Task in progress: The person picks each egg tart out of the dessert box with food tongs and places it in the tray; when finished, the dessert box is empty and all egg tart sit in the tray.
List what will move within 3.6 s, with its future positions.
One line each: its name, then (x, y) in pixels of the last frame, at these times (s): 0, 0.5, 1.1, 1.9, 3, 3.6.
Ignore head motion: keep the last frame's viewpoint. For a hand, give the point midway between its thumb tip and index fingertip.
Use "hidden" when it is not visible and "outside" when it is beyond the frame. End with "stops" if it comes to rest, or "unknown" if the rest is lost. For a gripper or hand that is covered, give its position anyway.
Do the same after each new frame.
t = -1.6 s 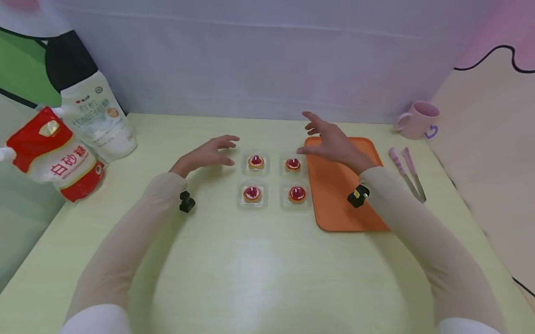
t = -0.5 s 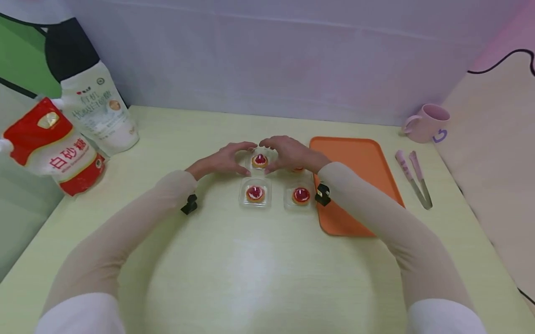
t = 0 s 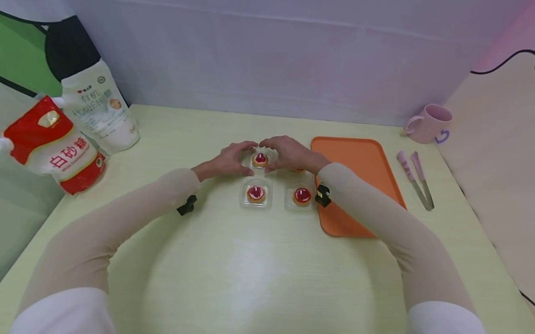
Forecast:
clear plastic dessert box lid: (260, 160) (261, 158) (261, 158) (263, 154) (268, 143) (262, 127)
right hand: (254, 159) (252, 159) (252, 158) (251, 156) (259, 147) (259, 128)

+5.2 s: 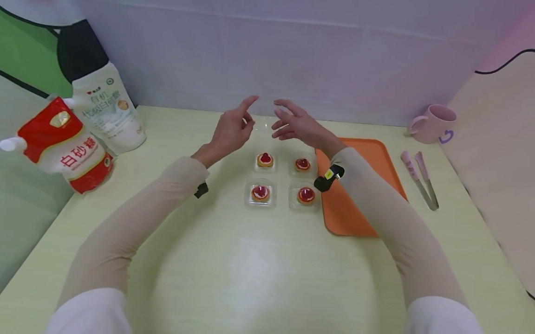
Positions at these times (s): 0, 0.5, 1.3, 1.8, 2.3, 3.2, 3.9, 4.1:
clear plastic dessert box lid: (264, 122) (262, 117) (254, 122) (252, 130) stops
left hand: (249, 110) (243, 107) (237, 118) (235, 125) (236, 128) (234, 122) (256, 120) (273, 130)
right hand: (267, 107) (265, 109) (256, 119) (253, 127) (254, 131) (261, 124) (292, 129) (299, 137)

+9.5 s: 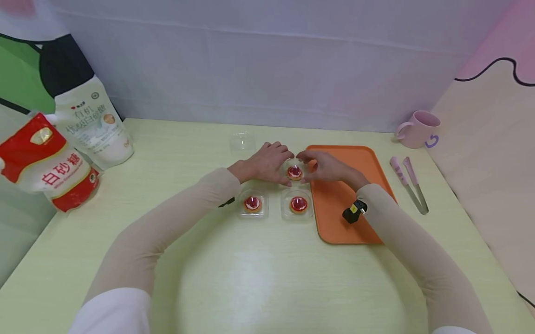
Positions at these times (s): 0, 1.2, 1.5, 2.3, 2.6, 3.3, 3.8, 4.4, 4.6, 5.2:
clear plastic dessert box lid: (295, 168) (317, 160) (318, 160) (316, 157) (316, 156) (302, 143) (297, 144) (292, 139) (290, 134) (286, 129)
left hand: (286, 171) (287, 170) (287, 172) (286, 173) (286, 172) (289, 134) (288, 131) (279, 124) (275, 120) (271, 120)
right hand: (291, 168) (310, 162) (311, 162) (309, 159) (309, 158) (302, 138) (301, 133) (297, 128) (295, 123) (288, 122)

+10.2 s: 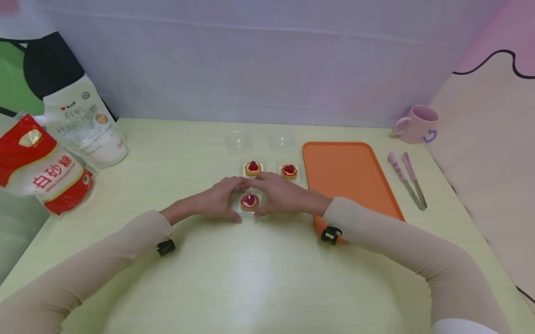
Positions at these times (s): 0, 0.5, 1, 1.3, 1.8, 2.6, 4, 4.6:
clear plastic dessert box lid: (249, 201) (249, 200) (249, 200) (249, 200) (249, 199) (251, 197) (266, 181) (261, 164)
right hand: (241, 202) (242, 202) (244, 204) (244, 203) (243, 202) (241, 198) (260, 184) (258, 163)

